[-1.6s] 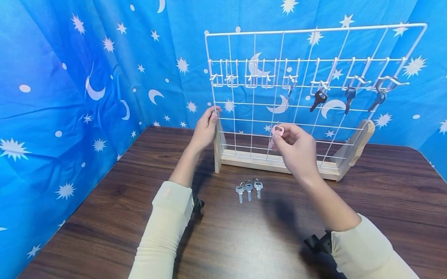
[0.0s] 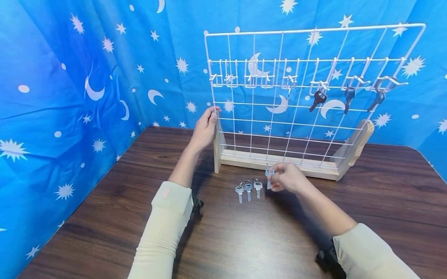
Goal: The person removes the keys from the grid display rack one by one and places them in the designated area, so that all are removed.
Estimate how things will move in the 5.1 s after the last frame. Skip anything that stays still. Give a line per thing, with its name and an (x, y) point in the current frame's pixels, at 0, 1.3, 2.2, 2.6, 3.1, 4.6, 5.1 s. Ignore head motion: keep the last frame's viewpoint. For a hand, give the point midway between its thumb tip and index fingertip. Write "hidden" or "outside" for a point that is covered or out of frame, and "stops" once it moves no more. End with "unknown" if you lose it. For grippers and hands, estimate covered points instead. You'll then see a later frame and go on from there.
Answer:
silver key with ring: (270, 175) (269, 188) stops
right hand: (270, 177) (270, 188) (272, 188) (272, 188) (272, 188) (290, 90) (290, 89)

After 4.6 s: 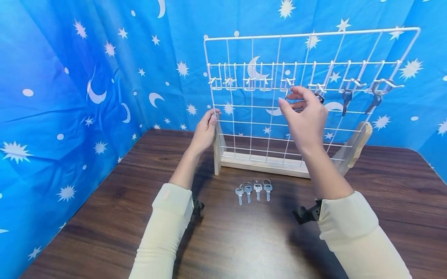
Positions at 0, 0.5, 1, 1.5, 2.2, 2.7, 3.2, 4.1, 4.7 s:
silver key with ring: (286, 94) (285, 94) (287, 96) (289, 98) (294, 99) (298, 112) (298, 136) (289, 168) (285, 182)
right hand: (288, 93) (288, 92) (291, 95) (292, 98) (296, 98) (300, 113) (299, 135) (291, 165) (286, 182)

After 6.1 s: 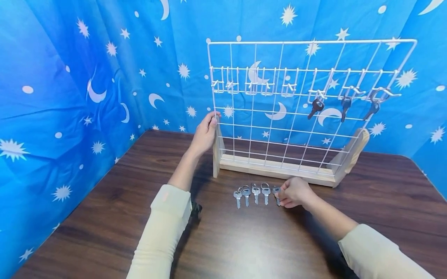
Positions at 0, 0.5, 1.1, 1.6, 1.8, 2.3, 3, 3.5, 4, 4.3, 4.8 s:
silver key with ring: (316, 106) (316, 106) (316, 106) (316, 106) (316, 106) (316, 106) (318, 106) (320, 106) (324, 109) (328, 109) (329, 110)
right hand: (280, 196) (280, 196) (281, 195) (283, 188) (291, 169) (318, 117) (314, 104) (316, 106) (320, 109) (324, 107) (325, 110)

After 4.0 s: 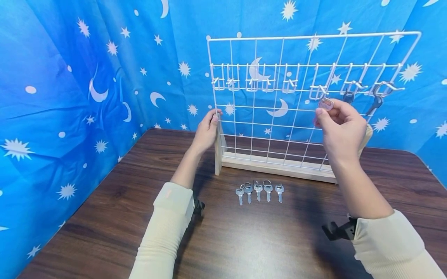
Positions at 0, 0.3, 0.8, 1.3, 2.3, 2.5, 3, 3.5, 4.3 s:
silver key with ring: (325, 105) (328, 104) (330, 106) (330, 119) (313, 153) (310, 157) (305, 165) (301, 172) (296, 185)
right hand: (322, 105) (325, 103) (327, 106) (326, 120) (313, 151) (309, 156) (306, 164) (302, 171) (296, 186)

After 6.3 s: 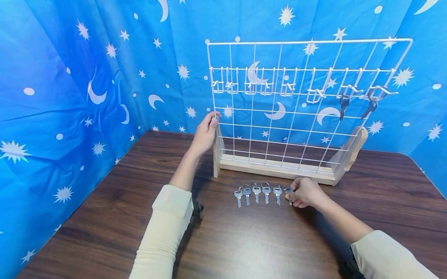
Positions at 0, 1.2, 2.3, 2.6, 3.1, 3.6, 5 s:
silver key with ring: (344, 105) (344, 105) (344, 105) (341, 102) (345, 104) (349, 109) (359, 120)
right hand: (292, 195) (298, 190) (345, 106) (345, 102) (349, 103) (353, 107) (363, 121)

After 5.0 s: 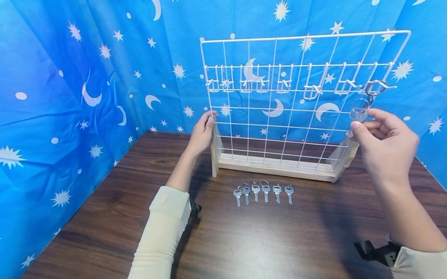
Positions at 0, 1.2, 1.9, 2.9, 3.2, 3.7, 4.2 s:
silver key with ring: (358, 116) (328, 157) (313, 176) (303, 192) stops
right hand: (361, 117) (331, 156) (316, 174) (305, 192) (304, 193) stops

